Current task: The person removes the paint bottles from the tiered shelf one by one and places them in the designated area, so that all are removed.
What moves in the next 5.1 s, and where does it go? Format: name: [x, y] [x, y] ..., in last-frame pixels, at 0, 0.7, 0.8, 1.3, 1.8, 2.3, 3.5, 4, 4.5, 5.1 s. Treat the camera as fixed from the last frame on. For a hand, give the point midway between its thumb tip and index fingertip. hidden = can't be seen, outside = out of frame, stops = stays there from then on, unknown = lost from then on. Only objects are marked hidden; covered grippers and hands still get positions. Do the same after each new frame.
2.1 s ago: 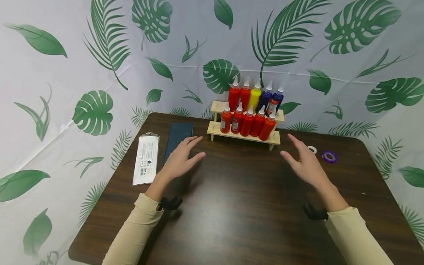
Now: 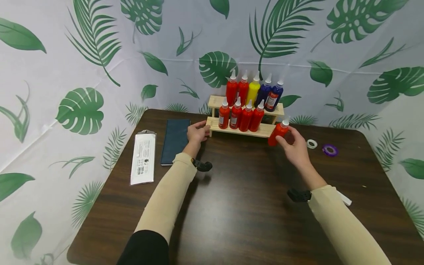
red paint bottle: [278, 133] [290, 147] stops
red paint bottle: [256, 119] [256, 119] [256, 119] [256, 119] [256, 119] [256, 119] [266, 134] [293, 162] [294, 161] [294, 157]
right hand: [282, 131] [294, 146] [294, 146] [294, 147] [307, 126] [265, 114] [272, 131] [299, 160] [300, 158] [307, 138]

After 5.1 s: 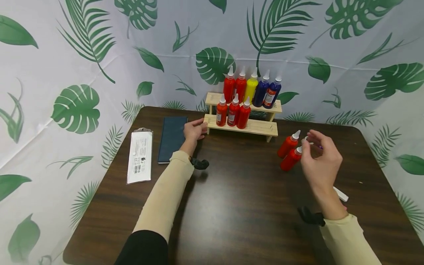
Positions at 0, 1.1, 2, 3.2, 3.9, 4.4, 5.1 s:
red paint bottle: [243, 115] [244, 116] [283, 166] [298, 171] stops
right hand: [306, 136] [248, 110] [287, 164] [306, 169] [265, 129] [237, 108] [240, 115]

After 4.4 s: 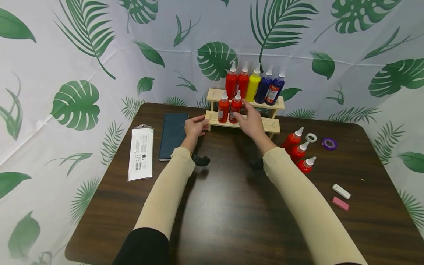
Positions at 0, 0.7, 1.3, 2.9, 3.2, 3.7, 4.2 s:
red paint bottle: [235, 110] [239, 116] [281, 171] [309, 183] stops
right hand: [240, 105] [242, 112] [287, 170] [322, 168] [259, 134] [227, 104] [234, 109]

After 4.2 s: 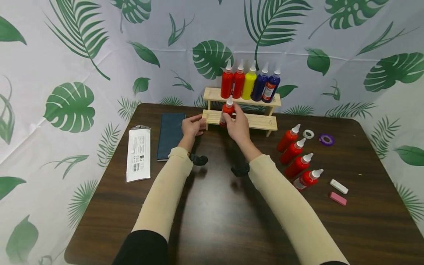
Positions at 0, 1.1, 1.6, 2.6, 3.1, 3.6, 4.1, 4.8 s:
red paint bottle: [227, 113] [270, 137] stops
blue paint bottle: [270, 87] [270, 87] [270, 87] [271, 87] [272, 89] [284, 91] [282, 132] [275, 147]
right hand: [230, 108] [274, 132] [277, 126] [282, 76] [279, 78] [292, 82] [290, 126] [280, 143]

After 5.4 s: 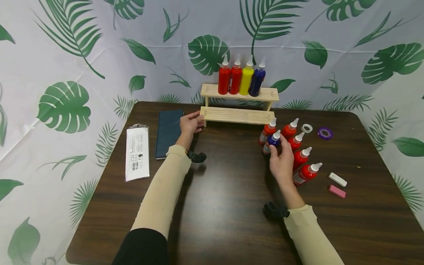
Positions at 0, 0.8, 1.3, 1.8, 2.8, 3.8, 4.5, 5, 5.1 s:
blue paint bottle: [257, 80] [257, 80] [257, 80] [257, 81] [264, 79] [276, 154] stops
right hand: [277, 140] [279, 135] [271, 94] [267, 72] [272, 68] [281, 151] [283, 151] [285, 146] [286, 142]

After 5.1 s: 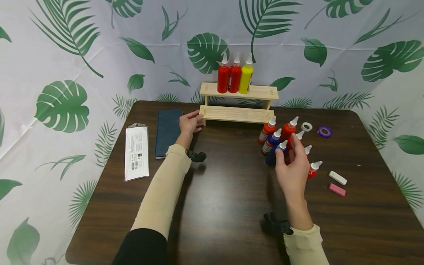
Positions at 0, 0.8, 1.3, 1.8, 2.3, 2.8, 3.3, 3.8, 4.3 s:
yellow paint bottle: [246, 77] [246, 77] [245, 78] [246, 80] [243, 111] [262, 164] [283, 165] stops
right hand: [286, 140] [257, 74] [249, 68] [252, 70] [249, 104] [268, 159] [289, 162] [290, 162] [293, 161]

